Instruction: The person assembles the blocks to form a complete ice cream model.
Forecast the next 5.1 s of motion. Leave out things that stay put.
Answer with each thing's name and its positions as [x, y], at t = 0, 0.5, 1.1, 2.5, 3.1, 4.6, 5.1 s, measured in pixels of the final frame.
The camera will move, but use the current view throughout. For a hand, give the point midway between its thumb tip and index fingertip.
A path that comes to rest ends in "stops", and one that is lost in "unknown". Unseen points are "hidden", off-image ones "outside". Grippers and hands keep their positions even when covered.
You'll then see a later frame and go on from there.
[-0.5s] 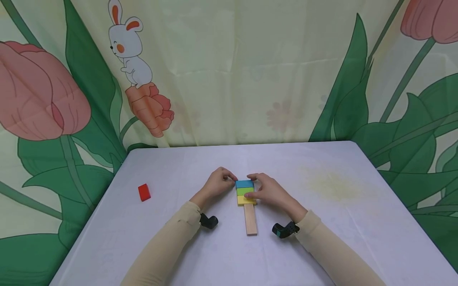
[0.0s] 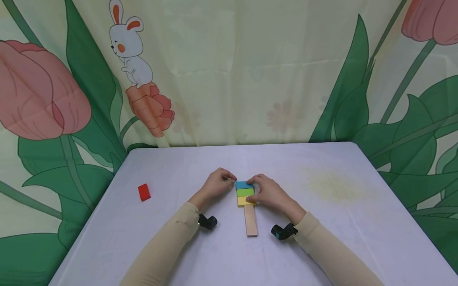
red block: [144, 192] [144, 192] [144, 192] [148, 192] [153, 187] [180, 181] [188, 179]
left hand: [237, 182] [224, 178] [199, 178] [148, 189] [152, 186] [176, 182] [185, 179]

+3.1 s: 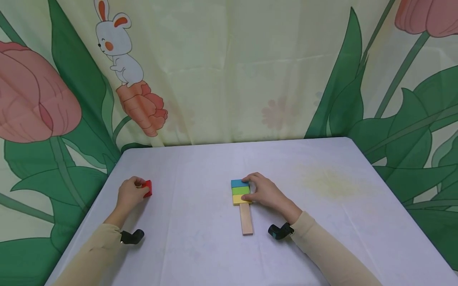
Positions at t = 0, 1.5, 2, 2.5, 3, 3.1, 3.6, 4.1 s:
red block: [147, 188] [174, 181] [182, 178] [191, 175] [203, 173] [205, 173] [214, 172] [224, 171]
left hand: [146, 187] [171, 182] [179, 178] [188, 174] [197, 173] [200, 172] [209, 171] [220, 170]

